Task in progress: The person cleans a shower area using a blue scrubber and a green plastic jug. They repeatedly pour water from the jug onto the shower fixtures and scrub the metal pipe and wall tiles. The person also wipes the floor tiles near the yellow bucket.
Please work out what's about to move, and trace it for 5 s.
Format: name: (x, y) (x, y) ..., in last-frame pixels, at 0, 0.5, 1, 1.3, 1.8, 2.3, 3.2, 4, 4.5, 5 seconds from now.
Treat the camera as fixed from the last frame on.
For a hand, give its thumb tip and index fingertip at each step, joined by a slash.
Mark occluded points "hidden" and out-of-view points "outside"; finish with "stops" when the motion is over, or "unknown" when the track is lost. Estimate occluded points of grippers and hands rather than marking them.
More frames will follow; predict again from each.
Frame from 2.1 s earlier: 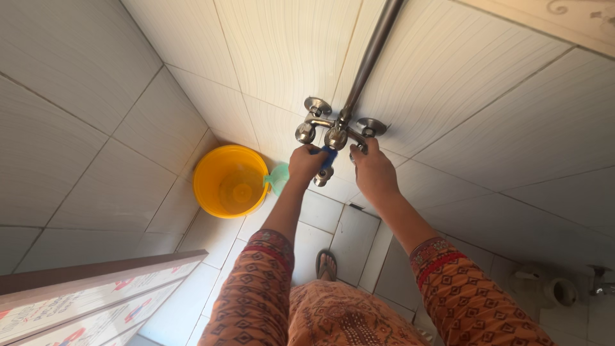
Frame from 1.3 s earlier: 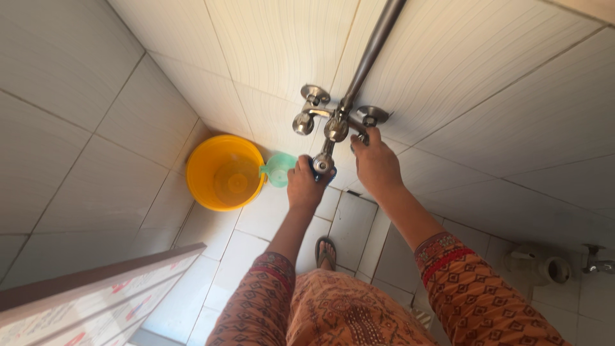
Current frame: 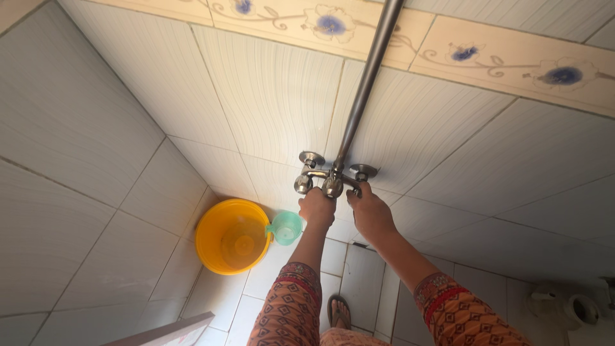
blue scrubber: (329, 202) (331, 199) (310, 200) (308, 201) (305, 204) (317, 191) (310, 225) (295, 180) (306, 164) (297, 174)
left hand: (331, 197)/(324, 198) (331, 200)/(320, 194) (330, 215)/(327, 201) (332, 201)/(327, 194) (313, 200)/(313, 197) (327, 196)/(321, 184) (317, 227)/(312, 213) (301, 175)/(275, 167) (309, 163)/(294, 164) (299, 171)/(284, 174)

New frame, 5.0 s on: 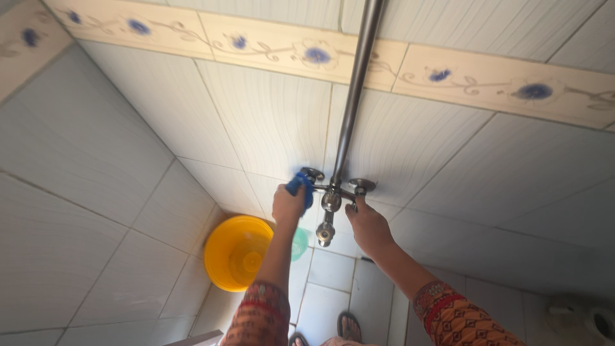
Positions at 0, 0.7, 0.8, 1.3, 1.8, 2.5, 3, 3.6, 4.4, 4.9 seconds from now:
blue scrubber: (302, 189) (334, 181) (336, 173) (335, 181) (337, 152) (314, 222) (332, 213) (289, 248) (296, 265) (294, 217)
left hand: (304, 187)/(290, 190) (348, 176)/(330, 165) (348, 172)/(332, 161) (348, 178)/(330, 164) (353, 148)/(335, 138) (314, 221)/(295, 209) (331, 216)/(322, 208) (286, 248)/(277, 236) (289, 257)/(289, 252) (285, 214)/(285, 209)
right hand: (362, 223)/(350, 207) (355, 217)/(352, 206) (355, 216)/(350, 206) (356, 218)/(351, 207) (356, 219)/(350, 207) (358, 219)/(350, 205) (360, 219)/(351, 205) (356, 218)/(347, 205) (323, 239)/(320, 228) (326, 231)/(328, 219)

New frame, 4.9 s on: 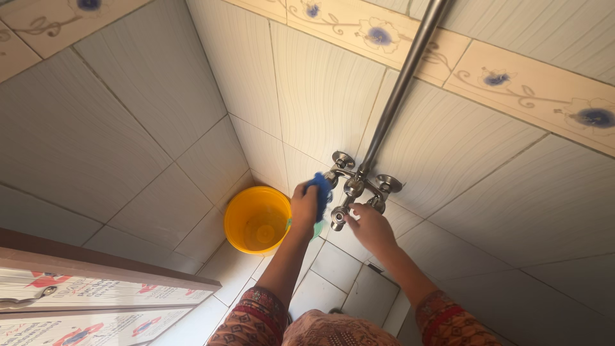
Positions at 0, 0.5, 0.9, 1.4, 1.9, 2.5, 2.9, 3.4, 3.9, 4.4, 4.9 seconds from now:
blue scrubber: (319, 195) (333, 234) (339, 232) (341, 230) (338, 227) (325, 160) (347, 167) (334, 177) (331, 178) (336, 232) (340, 232)
left hand: (313, 189)/(313, 185) (328, 228)/(336, 227) (337, 227)/(346, 225) (340, 223)/(347, 223) (339, 222)/(346, 220) (322, 155)/(315, 155) (344, 171)/(347, 161) (332, 172)/(335, 164) (328, 175)/(330, 168) (332, 224)/(340, 221) (337, 226)/(342, 226)
right hand: (346, 218)/(351, 208) (339, 223)/(343, 204) (350, 223)/(335, 212) (351, 222)/(335, 211) (339, 221)/(341, 203) (342, 223)/(348, 208) (376, 222)/(379, 204) (382, 216)/(378, 209) (382, 217)/(375, 206) (339, 220)/(345, 202) (349, 220)/(337, 210)

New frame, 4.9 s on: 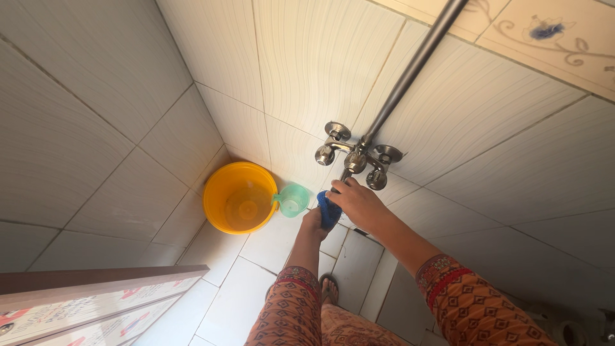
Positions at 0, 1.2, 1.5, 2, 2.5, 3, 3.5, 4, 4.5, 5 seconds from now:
blue scrubber: (329, 210) (366, 164) (370, 166) (324, 179) (352, 185) (349, 182) (326, 201) (369, 199) (381, 190) (364, 157)
left hand: (325, 204)/(330, 203) (362, 176)/(368, 162) (362, 181)/(371, 168) (323, 176)/(312, 168) (346, 186)/(342, 177) (339, 180)/(330, 176) (330, 208)/(316, 196) (359, 197)/(366, 201) (362, 200)/(360, 196) (344, 194)/(327, 200)
right hand: (341, 202)/(328, 193) (369, 193)/(369, 189) (370, 196)/(369, 193) (371, 196)/(370, 188) (374, 192)/(370, 185) (372, 195)/(371, 186) (369, 202)/(370, 186) (405, 194)/(395, 195) (389, 191)/(387, 183) (360, 172)/(361, 156)

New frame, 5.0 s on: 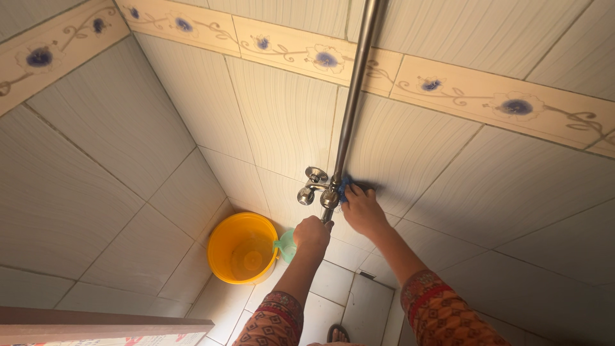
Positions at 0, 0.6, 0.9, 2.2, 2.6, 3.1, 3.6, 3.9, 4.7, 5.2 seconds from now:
blue scrubber: (347, 188) (347, 188) (368, 217) (347, 179) (362, 111) (346, 171) (350, 196) (352, 197) (358, 213) (363, 216)
left hand: (333, 224)/(318, 231) (333, 226)/(321, 231) (333, 224)/(320, 229) (336, 223)/(321, 226) (337, 225)/(322, 228) (334, 226)/(318, 222) (336, 200)/(329, 195) (335, 202)/(331, 196) (338, 222)/(311, 227) (339, 232)/(321, 225)
right hand: (344, 202)/(344, 188) (343, 201)/(348, 188) (361, 213)/(367, 209) (336, 179)/(344, 169) (350, 113)/(356, 103) (335, 171)/(340, 160) (345, 203)/(350, 181) (342, 200)/(345, 185) (349, 216)/(365, 204) (360, 206)/(370, 208)

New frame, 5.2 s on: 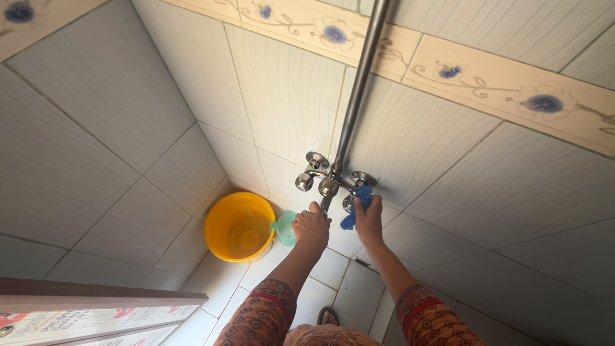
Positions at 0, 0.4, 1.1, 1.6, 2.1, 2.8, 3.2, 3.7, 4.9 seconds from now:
blue scrubber: (357, 207) (371, 194) (359, 170) (351, 178) (369, 223) (351, 197) (354, 206) (356, 215) (369, 201)
left hand: (330, 221)/(313, 213) (318, 229)/(299, 211) (317, 222)/(318, 208) (316, 224)/(321, 209) (316, 223)/(320, 207) (314, 211)/(314, 200) (313, 205)/(312, 191) (311, 204)/(310, 188) (315, 217)/(314, 198)
right hand: (355, 196)/(365, 200) (365, 193)/(371, 186) (357, 185)/(363, 164) (350, 187)/(351, 174) (369, 218)/(376, 213) (365, 207)/(353, 195) (366, 217)/(358, 207) (359, 227)/(354, 217) (378, 219)/(369, 206)

